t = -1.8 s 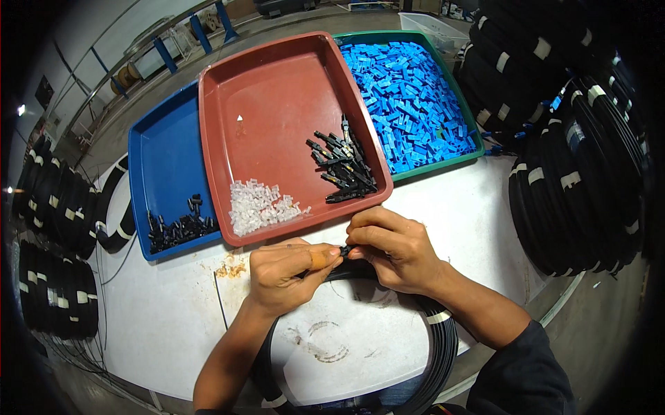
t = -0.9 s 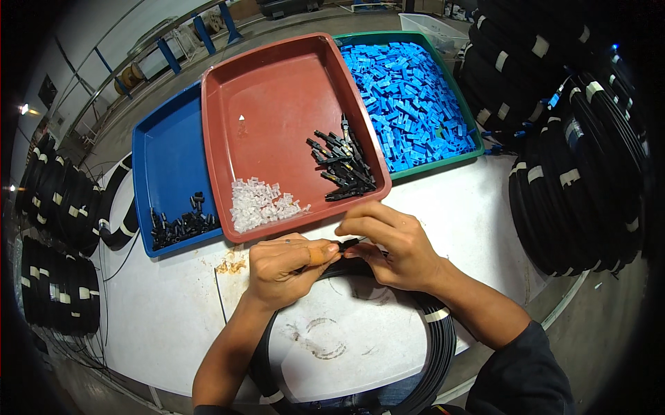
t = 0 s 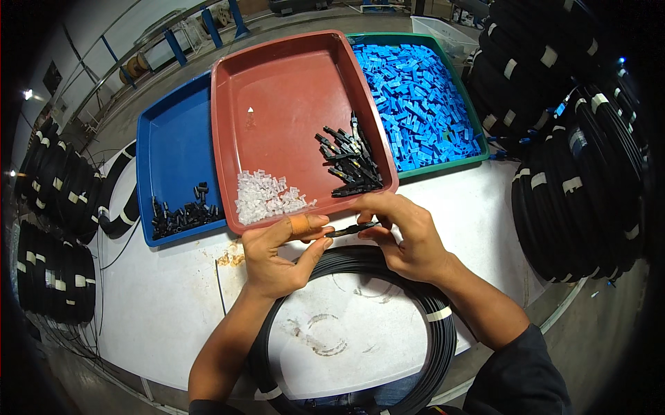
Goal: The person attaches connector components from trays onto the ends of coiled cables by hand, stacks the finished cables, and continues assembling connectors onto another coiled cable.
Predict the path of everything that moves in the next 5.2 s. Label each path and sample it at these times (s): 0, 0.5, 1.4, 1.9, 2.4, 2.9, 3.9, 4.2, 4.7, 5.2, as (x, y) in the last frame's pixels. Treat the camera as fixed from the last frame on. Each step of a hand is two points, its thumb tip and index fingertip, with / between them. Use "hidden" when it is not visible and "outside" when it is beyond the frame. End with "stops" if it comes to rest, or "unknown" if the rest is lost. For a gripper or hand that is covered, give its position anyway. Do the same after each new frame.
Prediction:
black connector body: (351, 229) (346, 233) (337, 241) (343, 237) (338, 254) (343, 258) (348, 217) (345, 222) (341, 241) (341, 245)
small translucent white cap: hidden hidden hidden hidden hidden hidden (293, 212) (312, 229) (324, 245) (328, 250)
left hand: (325, 238)/(321, 220) (332, 247)/(332, 230) (304, 206)/(304, 192) (311, 288)/(312, 269) (327, 279)/(324, 266) (279, 204)/(284, 187) (301, 216)/(283, 211) (322, 235)/(310, 224) (329, 250)/(311, 243) (332, 254)/(319, 248)
right hand: (370, 229)/(348, 212) (365, 233)/(363, 227) (361, 245)/(345, 239) (365, 244)/(351, 238) (359, 256)/(347, 248) (363, 262)/(349, 252) (370, 230)/(358, 220) (366, 229)/(355, 219) (368, 248)/(354, 237) (368, 252)/(351, 240)

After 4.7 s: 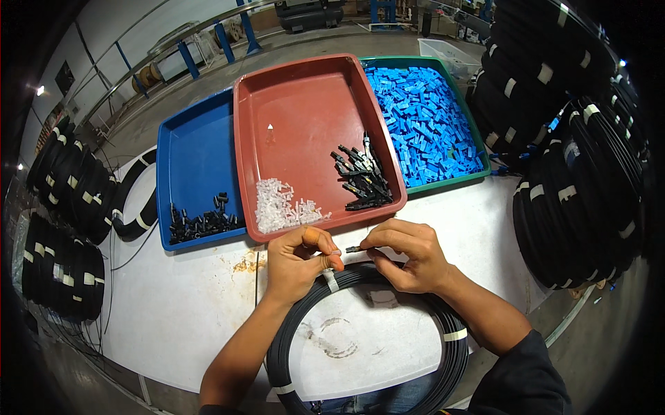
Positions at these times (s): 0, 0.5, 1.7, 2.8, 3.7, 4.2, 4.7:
black connector body: (354, 249) (354, 253) (352, 256) (365, 261) (363, 264) (360, 263) (346, 258)
small translucent white cap: (339, 253) (342, 257) (339, 258) (348, 272) (350, 275) (350, 271) (335, 259)
left hand: (343, 258)/(326, 251) (346, 262)/(334, 255) (341, 262)/(330, 258) (355, 281)/(352, 264) (359, 284)/(351, 266) (355, 279)/(348, 264) (347, 270)/(337, 253)
right hand: (379, 256)/(366, 246) (379, 260)/(364, 248) (372, 262)/(363, 251) (379, 260)/(371, 252) (374, 262)/(368, 255) (374, 259)/(368, 252) (362, 263)/(353, 252)

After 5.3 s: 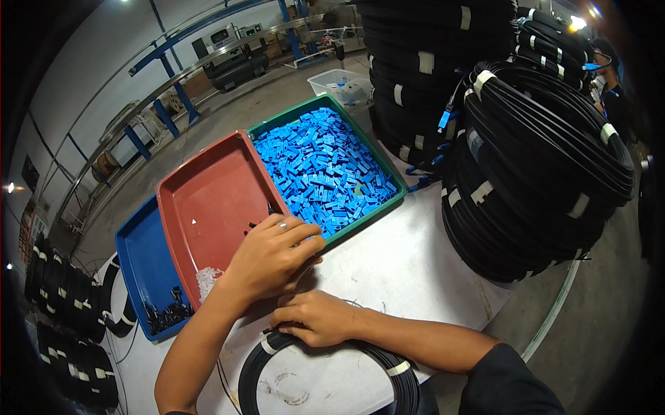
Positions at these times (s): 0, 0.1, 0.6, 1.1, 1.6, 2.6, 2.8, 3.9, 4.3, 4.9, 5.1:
coiled black cable with tape bands: (328, 382) (329, 377) (327, 362) (314, 374) (319, 396) (314, 394) stops
black connector body: (270, 330) (270, 330) (268, 332) (274, 328) (276, 313) (269, 319) (275, 324) (277, 327) (275, 325) (274, 323) (276, 309)
small translucent white cap: (264, 332) (264, 332) (264, 327) (265, 322) (265, 317) hidden hidden hidden hidden hidden (262, 311)
blue connector housing: hidden hidden hidden hidden (240, 312) hidden hidden hidden hidden hidden (250, 321)
left hand: (314, 259)/(317, 246) (323, 242)/(333, 232) (342, 209)/(349, 205) (293, 217)/(300, 199) (251, 312)/(239, 308) (269, 323)/(259, 316) (274, 328)/(265, 324) (277, 331)/(266, 326) (276, 329)/(265, 324) (274, 327)/(262, 319) (265, 324)/(230, 306)
right hand: (284, 332)/(279, 327) (282, 333)/(276, 327) (282, 333)/(277, 328) (288, 330)/(279, 325) (292, 316)/(281, 310) (288, 323)/(274, 317) (294, 329)/(279, 322) (294, 332)/(279, 326) (292, 330)/(277, 326) (291, 328)/(275, 323) (287, 313)/(276, 303)

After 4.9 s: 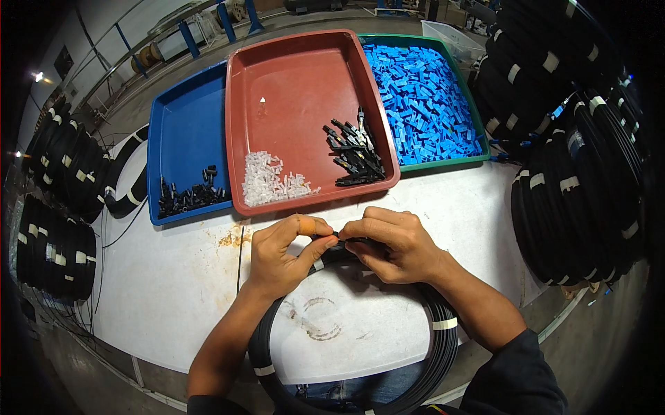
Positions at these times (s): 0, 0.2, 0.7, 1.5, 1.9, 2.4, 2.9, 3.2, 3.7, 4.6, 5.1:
black connector body: (339, 236) (347, 220) (355, 200) (345, 218) (346, 225) (350, 239) (345, 233) (346, 235) (344, 242) (347, 241) (351, 235)
small translucent white cap: hidden (330, 218) (342, 197) (330, 219) hidden hidden hidden hidden hidden hidden hidden
blue connector housing: hidden (308, 226) (313, 222) (315, 221) (320, 228) (335, 242) (327, 238) (328, 239) (327, 247) (332, 247) (336, 242)
left hand: (332, 242)/(322, 227) (324, 235)/(290, 201) (321, 231)/(305, 221) (315, 228)/(301, 220) (319, 239)/(304, 234) (331, 251)/(320, 246) (326, 247)/(315, 229) (330, 248)/(318, 226) (334, 253)/(323, 231) (336, 252)/(328, 232) (338, 249)/(331, 234)
right hand: (355, 247)/(344, 235) (357, 229)/(353, 212) (363, 209)/(367, 196) (359, 222)/(360, 213) (364, 227)/(362, 219) (360, 240)/(359, 233) (364, 234)/(361, 225) (362, 238)/(360, 230) (362, 240)/(357, 234) (369, 236)/(365, 234) (370, 233)/(364, 228)

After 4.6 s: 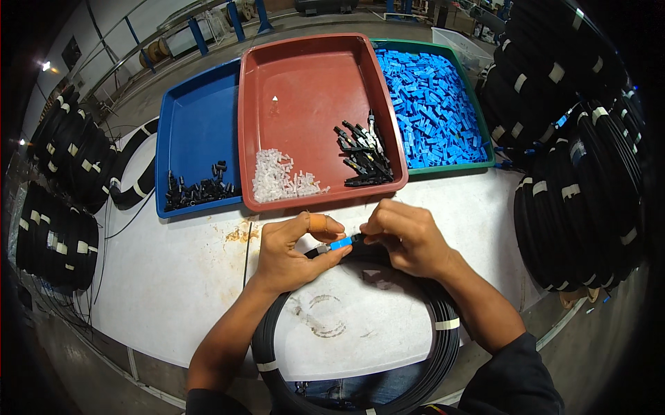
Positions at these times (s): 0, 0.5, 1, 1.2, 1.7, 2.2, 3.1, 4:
left hand: (345, 249)/(338, 229) (347, 247)/(341, 231) (346, 248)/(342, 233) (347, 247)/(343, 231) (345, 243)/(340, 233) (348, 246)/(344, 236) (348, 250)/(346, 247) (348, 249)/(343, 248)
right hand: (377, 235)/(373, 232) (378, 232)/(373, 227) (376, 235)/(370, 230) (377, 232)/(373, 225) (369, 236)/(366, 230) (369, 239)/(363, 231) (365, 245)/(359, 233) (363, 243)/(362, 234)

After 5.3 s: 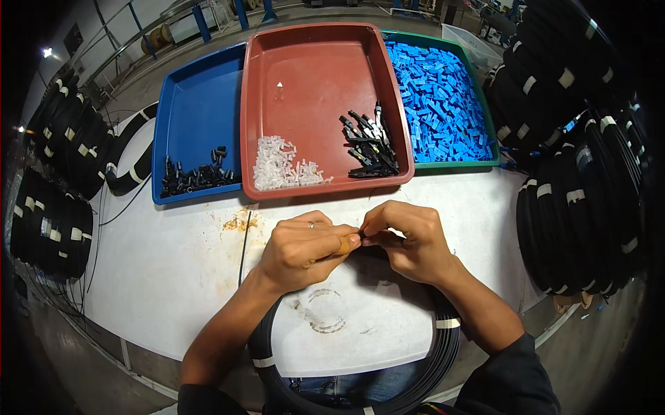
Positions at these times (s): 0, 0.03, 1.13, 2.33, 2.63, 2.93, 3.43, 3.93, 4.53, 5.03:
left hand: (354, 244)/(351, 242) (355, 244)/(351, 242) (356, 244)/(354, 235) (354, 242)/(354, 237) (354, 240)/(352, 235) (354, 244)/(355, 240) (352, 240)/(353, 237) (352, 241)/(352, 235) (353, 240)/(350, 229) (354, 239)/(357, 227)

